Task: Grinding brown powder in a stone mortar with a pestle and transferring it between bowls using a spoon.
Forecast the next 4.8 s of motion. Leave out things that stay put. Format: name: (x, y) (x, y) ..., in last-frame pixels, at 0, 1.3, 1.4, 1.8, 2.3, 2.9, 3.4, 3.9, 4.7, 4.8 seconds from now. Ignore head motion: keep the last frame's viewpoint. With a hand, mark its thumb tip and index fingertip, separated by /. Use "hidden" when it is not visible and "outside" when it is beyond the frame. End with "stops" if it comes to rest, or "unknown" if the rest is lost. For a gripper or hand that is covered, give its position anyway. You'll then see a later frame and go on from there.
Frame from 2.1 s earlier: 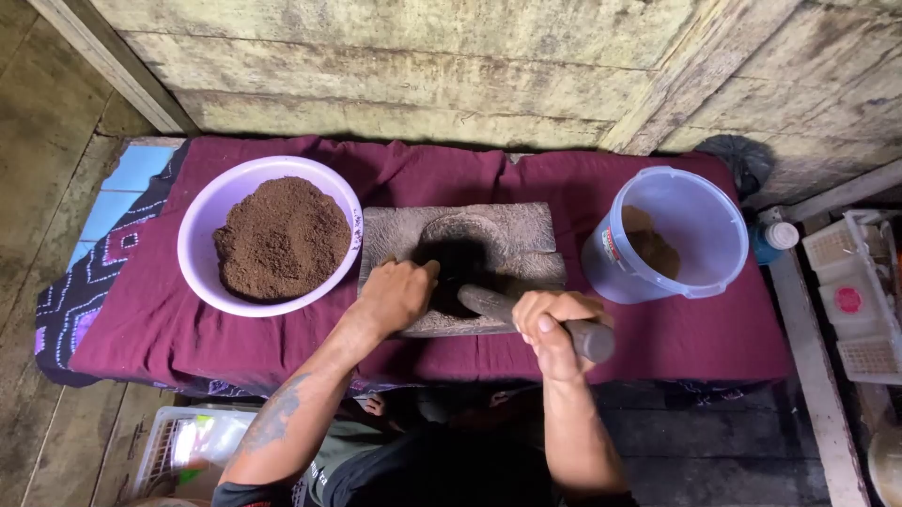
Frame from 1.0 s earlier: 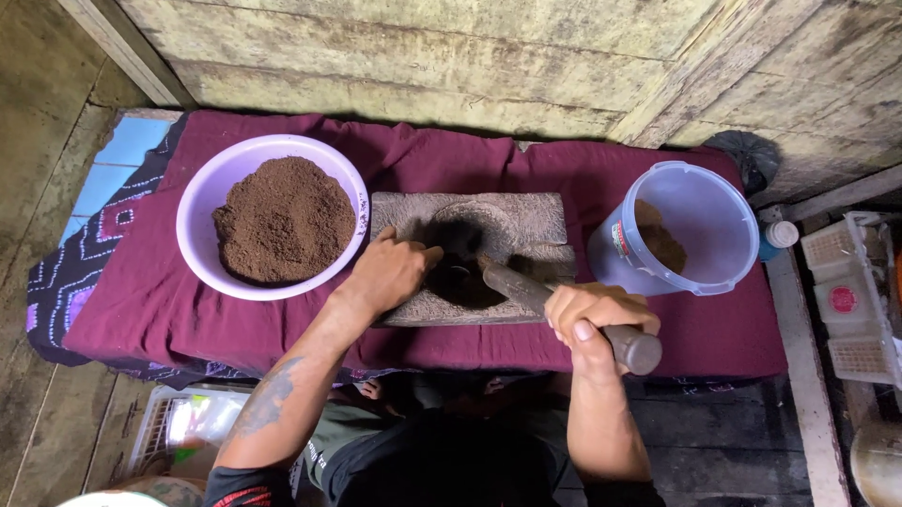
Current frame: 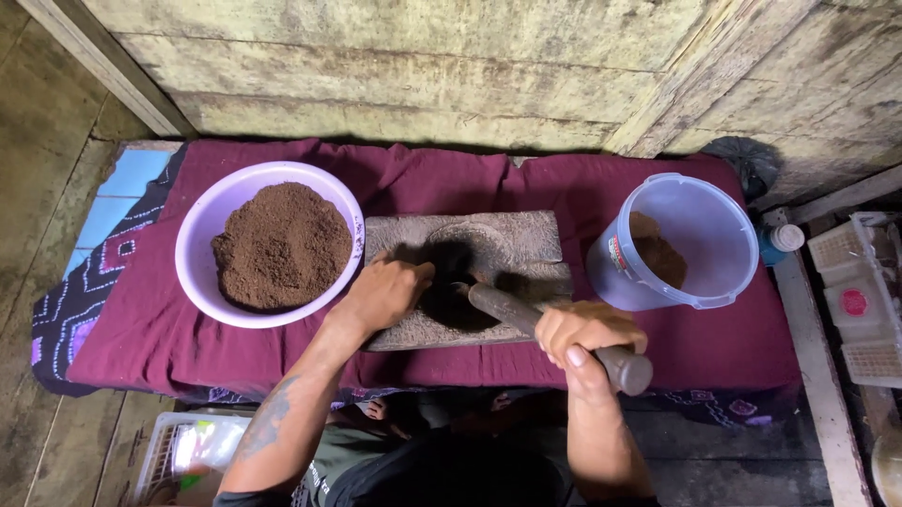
dark pestle: (543, 327) (497, 309) (501, 306) (530, 324) (492, 314) (553, 332) (500, 311) (540, 328) (524, 327) (522, 328)
metal spoon: (445, 284) hidden hidden (445, 262) (425, 265) (444, 279) (439, 284) stops
left hand: (424, 281)/(428, 281) (386, 281)/(400, 271) (388, 278)/(404, 258) (436, 291)/(429, 294) (405, 283)/(405, 268) (419, 283)/(424, 282) (411, 276)/(422, 258) (407, 298)/(415, 293) (417, 283)/(413, 286) (414, 290)/(410, 290)
right hand: (563, 352)/(567, 368) (483, 312)/(498, 333) (493, 308)/(506, 329) (530, 336)/(537, 355) (477, 311)/(493, 334) (558, 346)/(569, 367) (494, 308)/(506, 330) (549, 332)/(558, 358) (519, 327)/(535, 356) (514, 329)/(529, 359)

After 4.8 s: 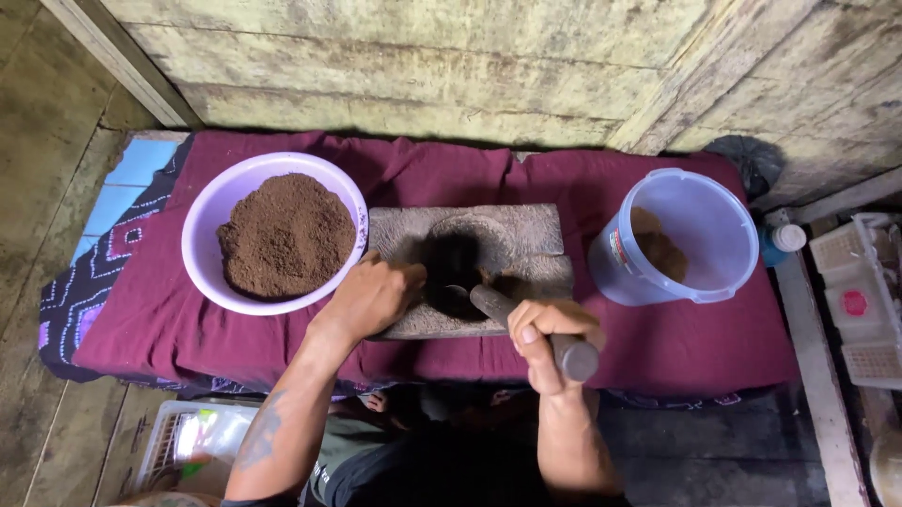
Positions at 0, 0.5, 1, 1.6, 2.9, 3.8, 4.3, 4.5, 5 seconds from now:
dark pestle: (524, 324) (505, 303) (521, 303) (500, 304) (538, 303) (541, 307) (469, 312) (464, 322) (465, 323)
metal spoon: (443, 286) hidden hidden hidden (446, 271) (453, 272) (437, 251) (458, 265) (465, 289)
left hand: (418, 285)/(415, 285) (409, 260)/(422, 252) (418, 274)/(422, 275) (414, 265)/(424, 258) (426, 266)/(425, 270) (428, 266)/(433, 270) (435, 263)/(435, 256) (449, 275)/(456, 267) (459, 297)/(468, 289)
right hand: (517, 324)/(531, 355) (500, 304)/(510, 328) (515, 294)/(528, 326) (493, 299)/(504, 326) (557, 298)/(562, 322) (539, 309)/(551, 338) (435, 335)/(454, 337) (450, 350)/(449, 309) (485, 301)/(476, 292)

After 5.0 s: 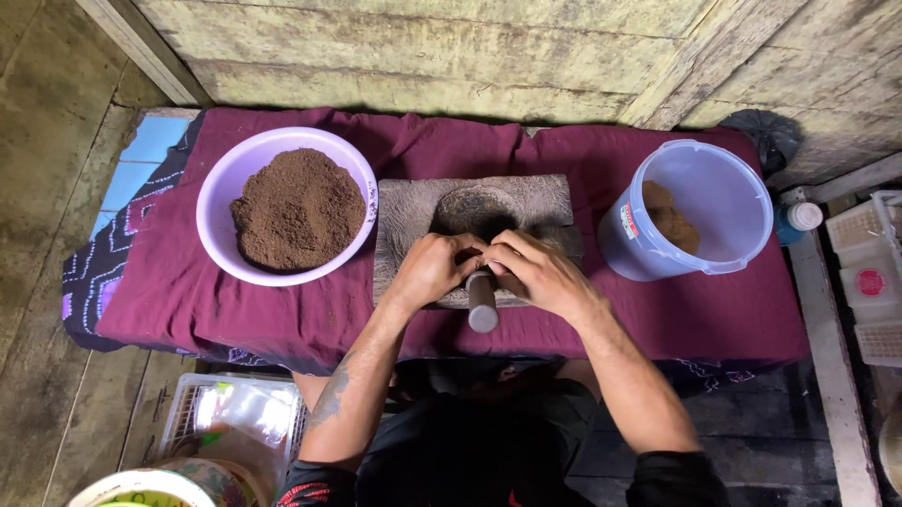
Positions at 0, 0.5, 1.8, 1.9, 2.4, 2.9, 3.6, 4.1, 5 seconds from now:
dark pestle: (479, 289) (479, 279) (430, 249) (432, 247) (406, 254) (425, 251) (432, 247) (402, 238) (419, 253)
metal spoon: (479, 255) (495, 235) (510, 262) (509, 267) (492, 232) (488, 228) (495, 215) (493, 249) (510, 242)
left hand: (473, 263)/(482, 256) (474, 331)/(509, 271) (441, 242)/(435, 262) (446, 238)/(440, 259) (406, 252)/(397, 275) (431, 240)/(424, 264) (443, 237)/(433, 263) (385, 245)/(380, 269) (411, 255)/(406, 281)
right hand: (499, 267)/(491, 257) (520, 241)/(519, 239) (544, 267)/(528, 265) (544, 274)/(528, 273) (535, 241)/(508, 228) (521, 223)/(508, 221) (534, 222)/(525, 216) (514, 251)/(518, 243) (532, 254)/(528, 238)

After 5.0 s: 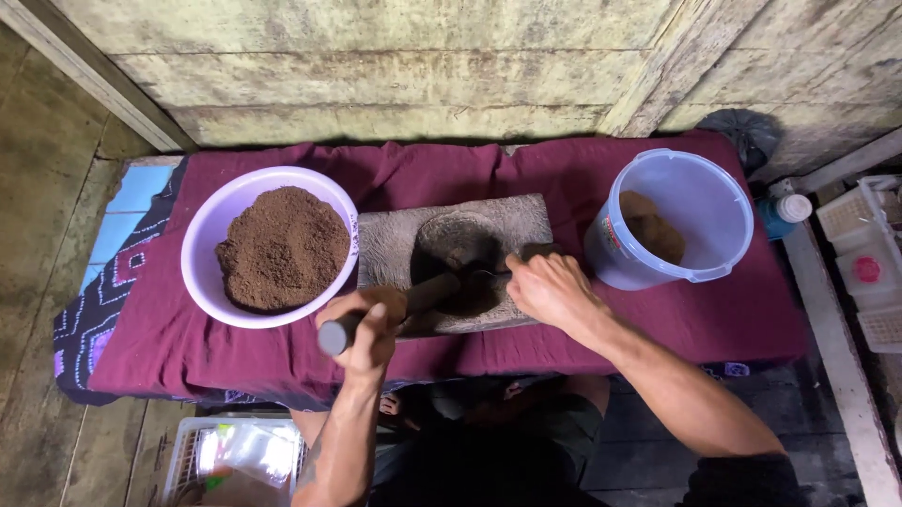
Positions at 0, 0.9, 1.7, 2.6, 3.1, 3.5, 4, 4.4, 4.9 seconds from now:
dark pestle: (397, 306) (394, 301) (404, 300) (408, 309) (415, 294) (408, 297) (416, 299) (408, 312) (417, 287)
metal spoon: (496, 273) (488, 259) (491, 286) (482, 254) (502, 284) (484, 280) (492, 254) (475, 256) (501, 253)
left hand: (388, 310)/(386, 335) (397, 297)/(390, 324) (415, 287)/(408, 317) (418, 302)/(409, 331) (427, 283)/(421, 307) (409, 294)/(406, 321) (430, 287)/(424, 314) (414, 311)/(407, 338) (424, 276)/(420, 302)
right hand: (519, 285)/(515, 267) (506, 254)/(517, 258) (520, 282)/(514, 285) (509, 252)/(505, 252) (541, 284)/(526, 286) (517, 281)/(506, 286) (523, 264)/(520, 261) (504, 264)/(497, 259) (532, 269)/(527, 267)

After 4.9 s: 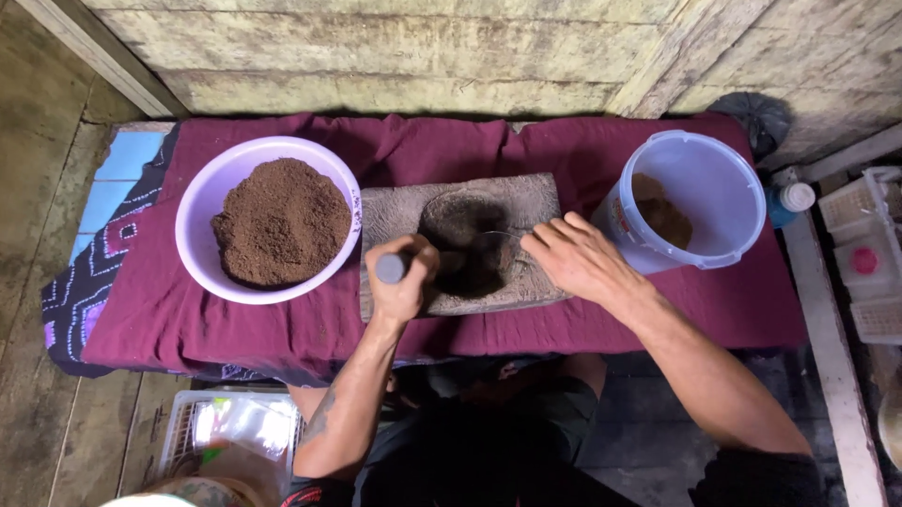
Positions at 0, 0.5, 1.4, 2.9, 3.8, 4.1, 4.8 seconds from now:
dark pestle: (424, 263) (389, 290) (395, 288) (417, 288) (377, 291) (340, 291) (240, 361)
metal spoon: (507, 232) (491, 252) (484, 271) (508, 259) (497, 243) stops
left hand: (431, 252)/(427, 278) (395, 290)/(390, 319) (397, 283)/(394, 306) (425, 275)/(423, 303) (310, 297)/(313, 328) (236, 300)/(250, 332) (141, 407)/(162, 424)
right hand: (538, 249)/(533, 247) (508, 268)/(510, 257) (524, 273)/(504, 272) (532, 276)/(536, 281) (523, 266)/(525, 271) stops

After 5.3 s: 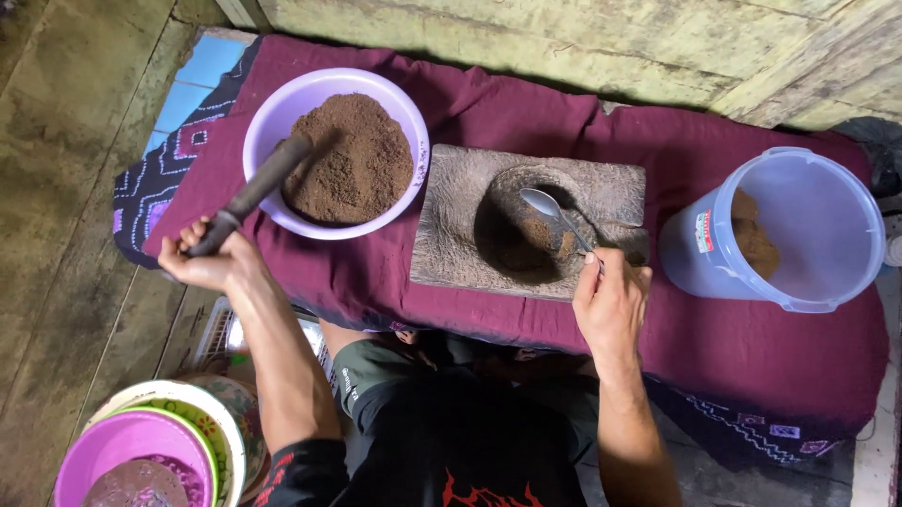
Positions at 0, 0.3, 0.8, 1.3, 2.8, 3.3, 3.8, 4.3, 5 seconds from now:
dark pestle: (242, 201) (250, 194) (258, 186) stops
metal spoon: (564, 221) (565, 222) (565, 220) (566, 214) (731, 92) (631, 42) (634, 43) (660, 191) (663, 187)
rectangular stone mortar: (530, 224) (530, 224) (530, 224) (530, 224) (551, 216) (549, 200) (559, 188) stops
lilac bowl of brown powder: (337, 154) (337, 154) (337, 154) (337, 154) (337, 154) (337, 154) (337, 154) (337, 158) (352, 172)
left hand: (159, 238)/(182, 252) (166, 206)/(191, 220) (233, 175)/(221, 184) (275, 183)/(261, 189) (435, 233)/(432, 211) (479, 267)/(461, 246) (500, 270)/(471, 240) (324, 224)/(337, 239) (352, 240)/(348, 244)
right hand: (590, 254)/(589, 258) (591, 257)/(590, 259) (591, 255)/(591, 257) (594, 267)/(586, 269) (709, 156)/(700, 158) (646, 93)/(642, 99) (653, 94)/(649, 93) (669, 254)/(658, 256) (669, 251)/(652, 250)

